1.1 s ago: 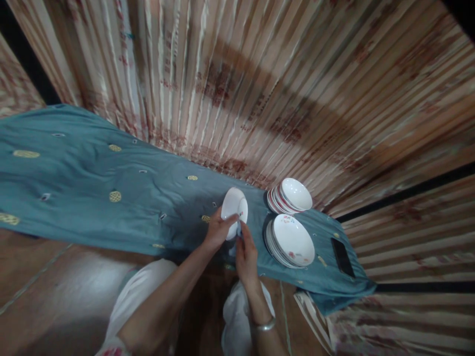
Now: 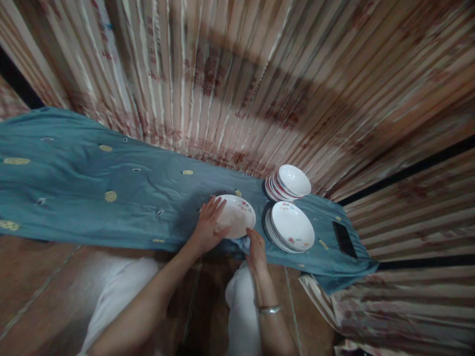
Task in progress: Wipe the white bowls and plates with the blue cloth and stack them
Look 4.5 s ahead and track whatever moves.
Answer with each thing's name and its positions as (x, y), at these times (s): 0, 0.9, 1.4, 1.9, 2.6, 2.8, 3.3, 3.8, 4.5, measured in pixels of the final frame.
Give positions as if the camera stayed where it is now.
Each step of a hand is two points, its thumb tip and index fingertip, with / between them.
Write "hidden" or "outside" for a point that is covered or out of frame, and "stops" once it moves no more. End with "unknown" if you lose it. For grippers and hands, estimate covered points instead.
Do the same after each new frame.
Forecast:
light blue cloth: (244, 242) (235, 215) (220, 203) (218, 226) (239, 215) (236, 210) (220, 212) (228, 231) (239, 212)
left hand: (228, 227)/(226, 203) (217, 215)/(217, 206) stops
right hand: (246, 227)/(242, 227) (238, 224)/(234, 219) (223, 208)/(223, 195) (226, 234)/(213, 227) (247, 220)/(242, 218) (242, 214)/(238, 210) (223, 221)/(215, 212) (237, 238)/(227, 235) (246, 215)/(243, 212)

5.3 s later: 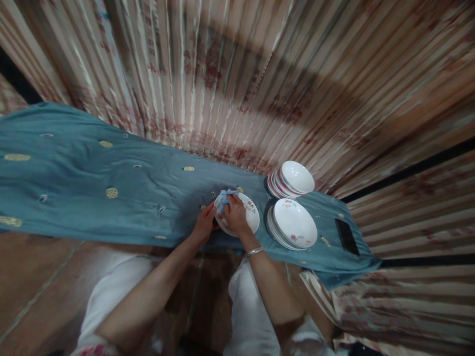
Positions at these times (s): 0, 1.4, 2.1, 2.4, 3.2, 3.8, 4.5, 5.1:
white floral plate: (237, 215) (237, 215) (238, 214) (237, 214) (237, 215) (239, 213) (241, 212) (280, 234)
light blue cloth: (223, 201) (236, 218) (221, 209) (221, 222) (243, 210) (222, 204) (268, 273) (293, 282)
left hand: (219, 207)/(220, 201) (220, 207)/(221, 201) (220, 207)/(221, 202) (220, 207)/(221, 203) (220, 208)/(222, 202) (220, 207)/(221, 202) (222, 205)/(221, 200) (258, 222)/(253, 215)
right hand: (227, 204)/(225, 196) (243, 222)/(236, 216) (224, 216)/(217, 210) (226, 229)/(218, 228) (251, 214)/(246, 214) (223, 212)/(217, 204) (273, 267)/(265, 257) (309, 266)/(309, 247)

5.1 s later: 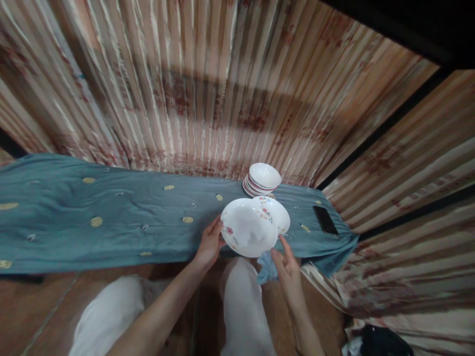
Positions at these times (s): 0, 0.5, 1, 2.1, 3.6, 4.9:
white floral plate: (249, 227) (274, 217) (271, 216) stops
light blue cloth: (267, 268) (294, 249) (291, 242) (288, 248) (279, 254) (198, 213)
left hand: (226, 220)/(226, 216) (254, 212)/(255, 204) (252, 212)/(253, 205) (253, 212)/(250, 208) (254, 220)/(249, 208) (194, 228)/(187, 215)
right hand: (274, 248)/(281, 235) (294, 230)/(295, 223) (289, 225)/(288, 221) (289, 229)/(285, 233) (287, 241)/(294, 236) (201, 224)/(202, 210)

